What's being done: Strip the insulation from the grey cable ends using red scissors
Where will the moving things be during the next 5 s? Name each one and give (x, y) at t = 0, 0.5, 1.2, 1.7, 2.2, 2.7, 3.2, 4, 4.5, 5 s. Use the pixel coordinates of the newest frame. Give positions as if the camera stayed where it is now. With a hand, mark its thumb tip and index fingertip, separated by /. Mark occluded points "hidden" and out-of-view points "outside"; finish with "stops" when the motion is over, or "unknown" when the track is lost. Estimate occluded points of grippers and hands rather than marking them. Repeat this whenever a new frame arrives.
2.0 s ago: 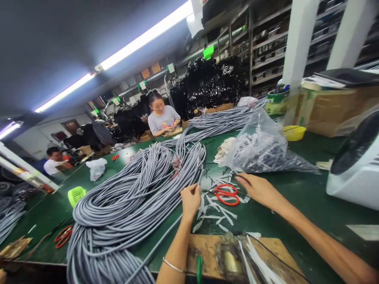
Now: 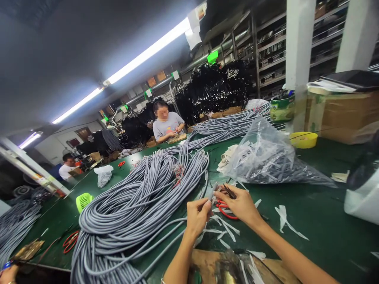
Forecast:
small black snips: (229, 192) (231, 191) (230, 192) (231, 192) (231, 192) (231, 192) (223, 189) (221, 206) (218, 205) (223, 207)
few grey cables: (212, 200) (213, 201) (213, 202) (214, 203) (214, 200) (215, 202) (202, 198) (206, 200) (204, 199) (206, 200)
left hand: (210, 199)/(214, 216) (211, 202)/(214, 219) (213, 202)/(214, 221) (213, 202)/(213, 220) (215, 203)/(216, 220) (215, 204)/(218, 220) (199, 195)/(207, 201) (203, 201)/(209, 201) (200, 202)/(207, 201) (206, 202)/(208, 214)
right hand: (213, 190)/(217, 195) (214, 190)/(219, 195) (213, 192)/(216, 193) (213, 192)/(217, 193) (213, 192)/(216, 192) (213, 193)/(215, 193) (221, 190)/(218, 186) (209, 199)/(204, 203) (206, 200)/(204, 203) (208, 205)/(207, 209)

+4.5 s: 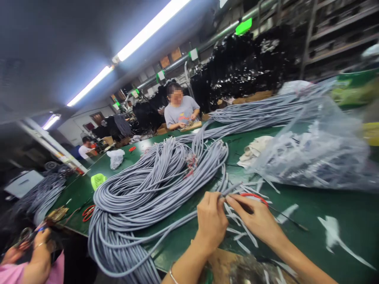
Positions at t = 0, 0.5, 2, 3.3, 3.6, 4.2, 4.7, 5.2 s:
small black snips: (244, 206) (253, 210) (266, 196) (244, 202) (242, 202) (237, 203) (239, 205) (249, 210)
few grey cables: (224, 195) (229, 198) (242, 207) (237, 210) (223, 193) (227, 196) stops
left hand: (220, 198)/(227, 198) (231, 202)/(229, 213) (238, 206)/(242, 222) (236, 212)/(244, 227) (221, 197)/(227, 203) (221, 199)/(230, 197) (220, 198)/(228, 196) (223, 198)/(230, 201)
right hand: (228, 198)/(223, 199) (232, 204)/(228, 207) (245, 190)/(246, 195) (235, 193)/(237, 210) unknown

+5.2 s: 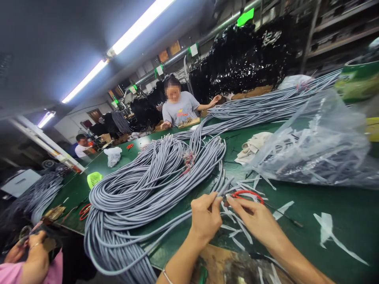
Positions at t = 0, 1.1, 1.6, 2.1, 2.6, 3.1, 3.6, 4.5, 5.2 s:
small black snips: (242, 207) (237, 194) (256, 188) (248, 197) (241, 206) (245, 208) (246, 207) (238, 191) (245, 192)
few grey cables: (221, 194) (221, 196) (233, 201) (217, 189) (219, 194) (219, 194) (219, 193) (238, 211) (218, 195)
left hand: (217, 196)/(223, 199) (219, 196)/(223, 208) (225, 203)/(232, 216) (213, 192)/(217, 204) (218, 193)/(221, 204) (218, 191)/(220, 206) (218, 192)/(216, 203) (242, 220)/(235, 232) (219, 196)/(219, 207)
right hand: (226, 197)/(222, 209) (225, 190)/(229, 208) (239, 186)/(237, 194) unknown

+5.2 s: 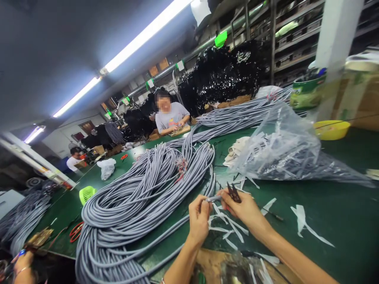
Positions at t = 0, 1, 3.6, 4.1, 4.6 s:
small black snips: (233, 193) (234, 194) (256, 224) stops
few grey cables: (211, 199) (208, 188) (188, 209) (246, 257) (241, 275)
left hand: (208, 198)/(210, 210) (208, 196)/(212, 199) unknown
right hand: (219, 191)/(218, 198) (233, 190)/(232, 192) unknown

